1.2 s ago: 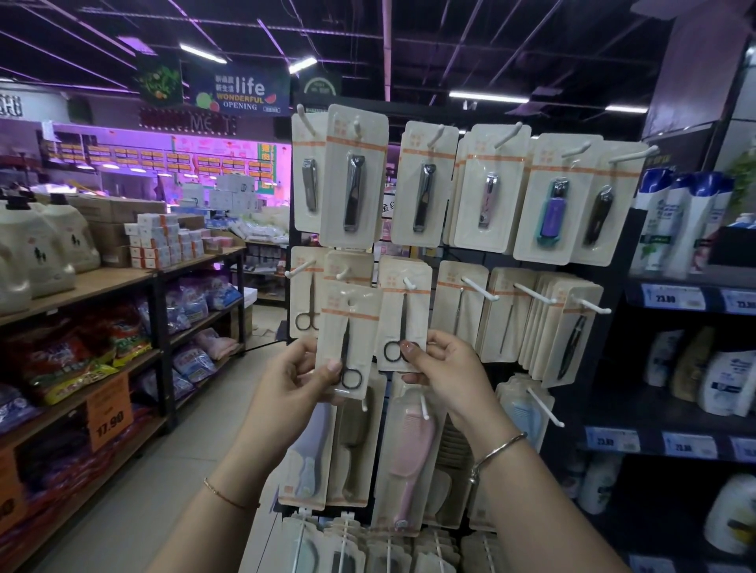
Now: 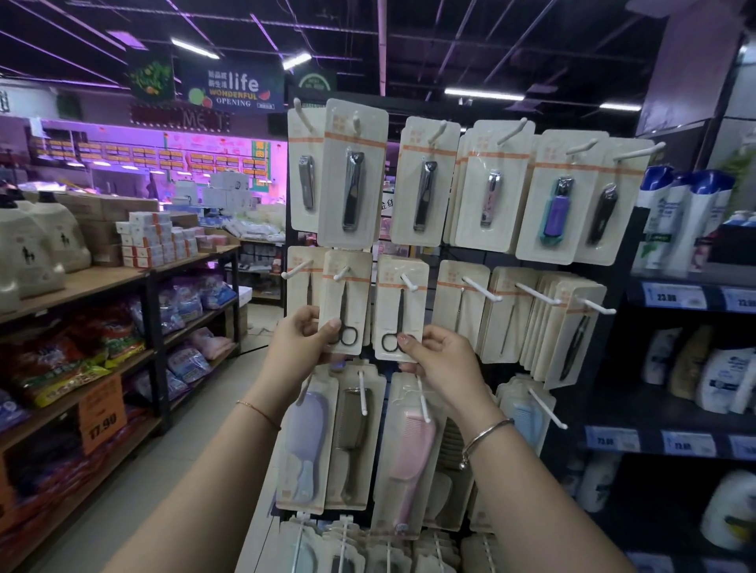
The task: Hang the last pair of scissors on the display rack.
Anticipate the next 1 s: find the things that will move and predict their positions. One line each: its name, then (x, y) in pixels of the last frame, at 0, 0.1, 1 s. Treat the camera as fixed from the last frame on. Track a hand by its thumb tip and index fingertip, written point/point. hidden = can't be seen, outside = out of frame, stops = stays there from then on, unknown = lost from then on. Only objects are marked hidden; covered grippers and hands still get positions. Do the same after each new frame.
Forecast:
left hand: (337, 322)/(332, 324) (339, 323)/(336, 325) (317, 356)/(304, 335)
right hand: (399, 336)/(405, 347) (399, 336)/(407, 346) (445, 361)/(449, 345)

